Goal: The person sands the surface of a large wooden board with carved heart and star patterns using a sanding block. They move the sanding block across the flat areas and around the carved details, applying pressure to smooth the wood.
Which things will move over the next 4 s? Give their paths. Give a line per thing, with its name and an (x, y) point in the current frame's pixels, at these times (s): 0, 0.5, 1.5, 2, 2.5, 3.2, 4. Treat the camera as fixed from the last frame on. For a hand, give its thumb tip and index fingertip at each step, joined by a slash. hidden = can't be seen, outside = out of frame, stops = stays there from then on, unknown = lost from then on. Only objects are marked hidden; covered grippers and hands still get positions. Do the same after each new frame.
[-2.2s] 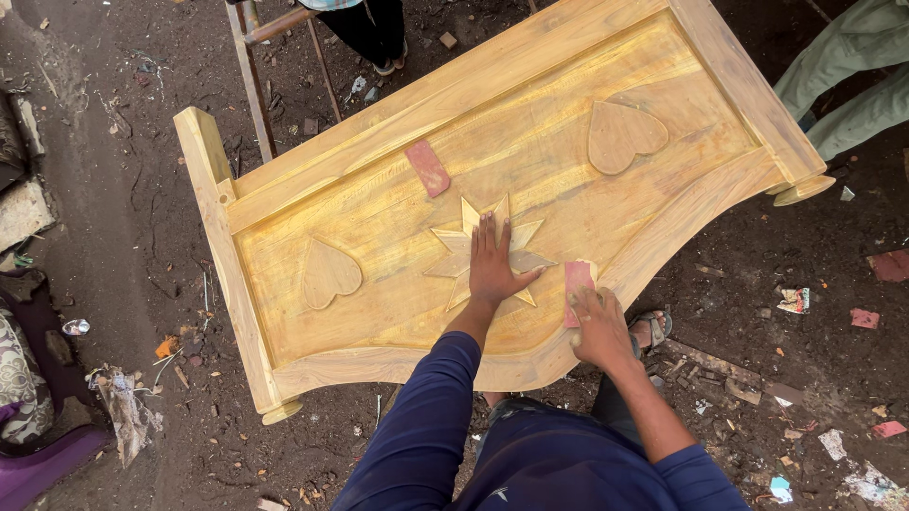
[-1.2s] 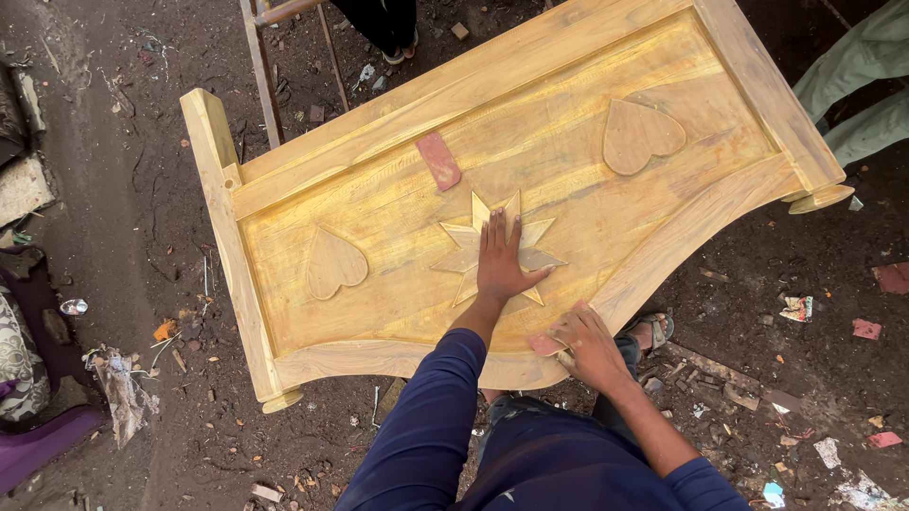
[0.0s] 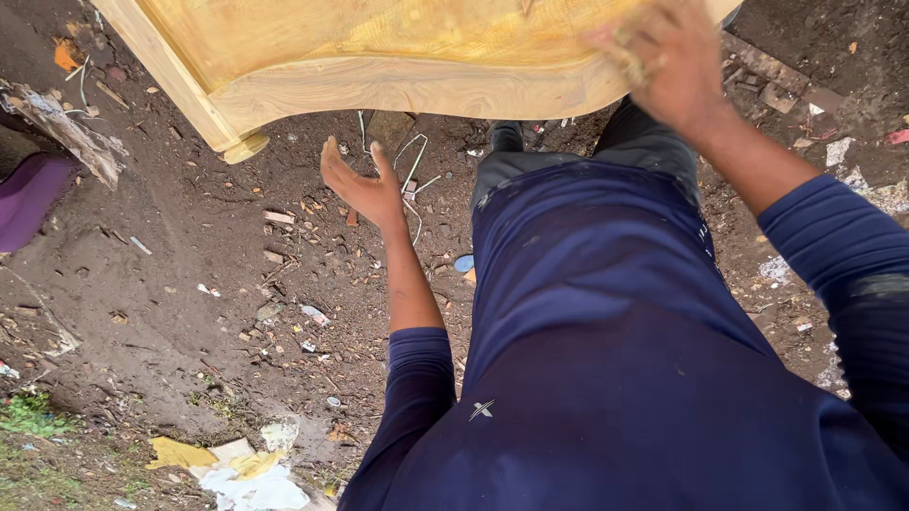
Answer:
pink sanding block: (608, 35) (631, 9) outside hidden hidden (464, 72) (595, 45)
left hand: (376, 139)/(331, 134) (533, 99)/(525, 39) (702, 14)/outside unknown

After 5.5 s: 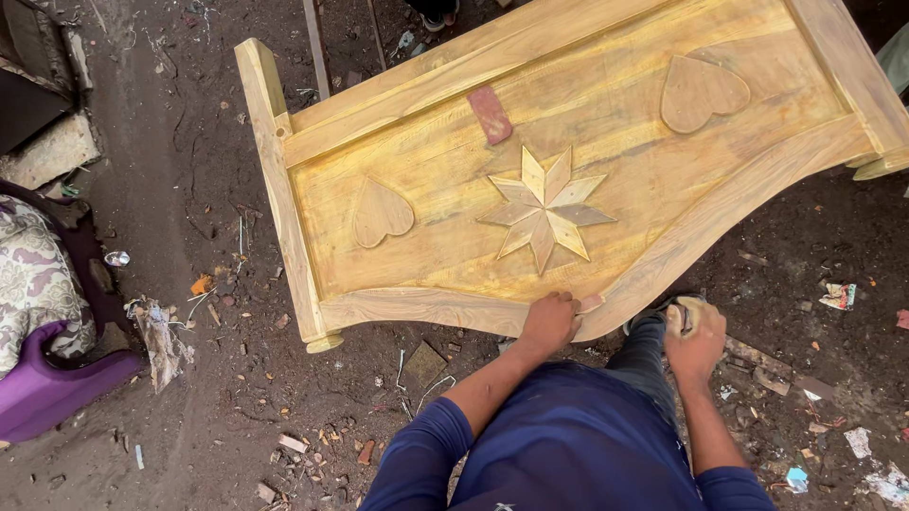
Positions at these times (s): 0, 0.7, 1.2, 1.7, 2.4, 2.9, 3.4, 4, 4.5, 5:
pink sanding block: (587, 304) (543, 310) (523, 308) (514, 305) (517, 307) (561, 305) (576, 312) (575, 307) (572, 315) (584, 312)
left hand: (578, 320)/(573, 314) (543, 330)/(536, 317) (522, 321)/(516, 307) (513, 322)/(503, 302) (513, 320)/(498, 300) (513, 316)/(496, 289) (515, 313)/(485, 280) (517, 315)/(488, 280) (519, 318)/(491, 282) (519, 324)/(493, 284)
right hand: (672, 312)/(682, 306) (546, 330)/(549, 312) (537, 326)/(534, 310) (536, 322)/(527, 306) (541, 324)/(537, 307) (565, 316)/(567, 305) (580, 323)/(579, 311) (577, 320)/(579, 312) (578, 322)/(580, 315) (587, 320)/(590, 316)

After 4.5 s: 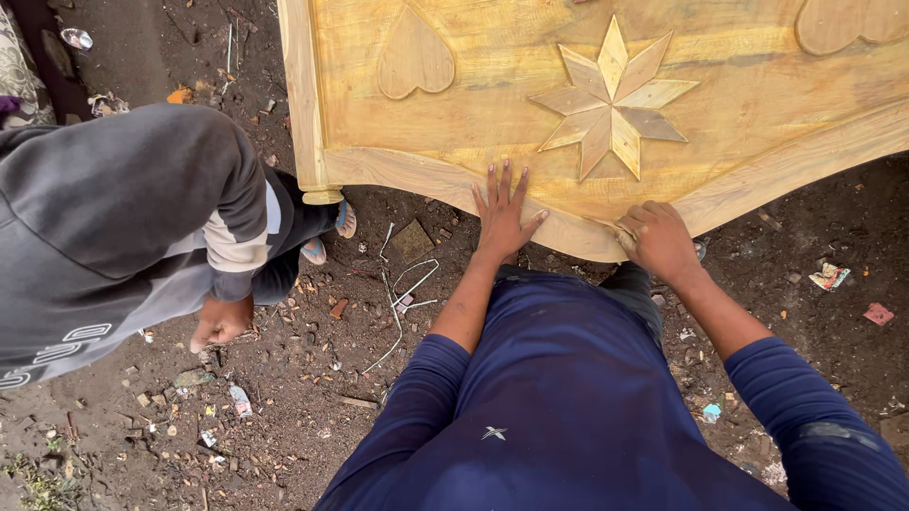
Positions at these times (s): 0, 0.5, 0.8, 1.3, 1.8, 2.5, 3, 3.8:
pink sanding block: (611, 224) (627, 224) (560, 217) (701, 159) (620, 180) (628, 144) (623, 148) (639, 139)
left hand: (547, 216)/(526, 168) (544, 222)/(528, 171) (540, 217)/(530, 171) (541, 216)/(532, 174) (545, 217)/(534, 167) (546, 217)/(537, 171) (582, 199)/(590, 148) (607, 172)/(622, 140)
right hand: (615, 233)/(619, 226) (628, 233)/(632, 230) (576, 236)/(575, 223) (699, 176)/(701, 171) (627, 180)/(623, 166) (611, 171)/(614, 138) (607, 190)/(617, 149) (644, 178)/(665, 156)

